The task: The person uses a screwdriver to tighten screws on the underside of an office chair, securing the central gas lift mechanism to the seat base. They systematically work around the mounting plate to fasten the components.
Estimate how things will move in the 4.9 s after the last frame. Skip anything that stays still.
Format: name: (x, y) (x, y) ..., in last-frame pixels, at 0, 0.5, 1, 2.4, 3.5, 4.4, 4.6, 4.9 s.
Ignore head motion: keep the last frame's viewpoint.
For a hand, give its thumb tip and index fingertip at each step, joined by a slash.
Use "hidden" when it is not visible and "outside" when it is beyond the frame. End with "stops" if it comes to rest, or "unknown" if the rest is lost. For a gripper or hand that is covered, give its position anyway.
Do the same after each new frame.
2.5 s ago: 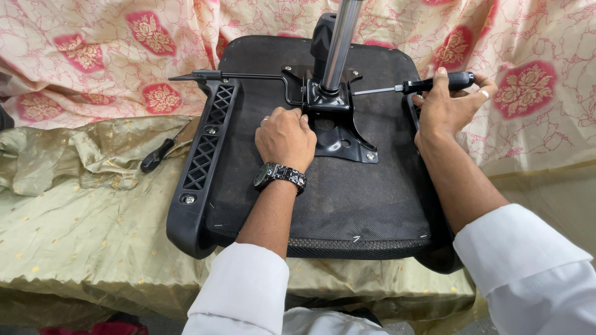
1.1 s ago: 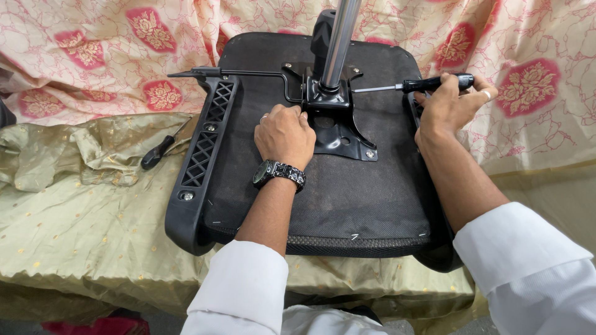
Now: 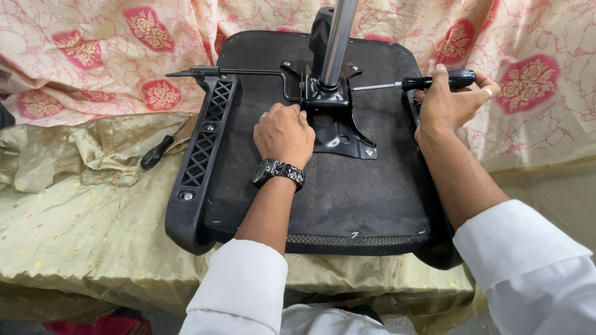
black-handled screwdriver with long steel shaft: (415, 83) (416, 81) (416, 79) (396, 146) (385, 116) (397, 92) (410, 108) (398, 125)
left hand: (303, 113)/(299, 115) (303, 113)/(299, 116) (302, 112)/(299, 115) (307, 114)/(298, 111) (392, 127)/(377, 119) (409, 121)/(399, 95) (430, 138)/(422, 121) (373, 109)/(343, 102)
right hand: (441, 69)/(470, 75) (445, 66)/(471, 71) (438, 66)/(473, 67) (382, 117)/(387, 96) (415, 92)/(428, 75) (405, 97)/(395, 90) (408, 97)/(397, 88) (400, 107)/(387, 101)

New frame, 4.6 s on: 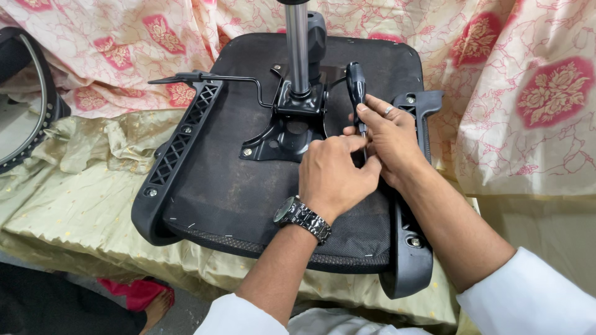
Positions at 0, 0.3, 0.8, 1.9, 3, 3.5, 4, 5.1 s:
black-handled screwdriver with long steel shaft: (360, 119) (362, 134) (359, 138) (356, 141) (354, 142) (352, 141) (358, 143) (412, 73)
left hand: (368, 154)/(366, 134) (318, 120)/(288, 113) (326, 110)/(278, 90) (330, 117)/(277, 92) (332, 114)/(281, 90) (333, 113)/(282, 87) (336, 112)/(284, 84) (334, 110)/(279, 86)
right hand: (362, 107)/(361, 95) (359, 115)/(355, 108) (348, 117)/(348, 106) (348, 119)/(340, 115) (341, 119)/(347, 112) (340, 117)/(352, 103) (349, 121)/(343, 112) (413, 62)/(450, 66)

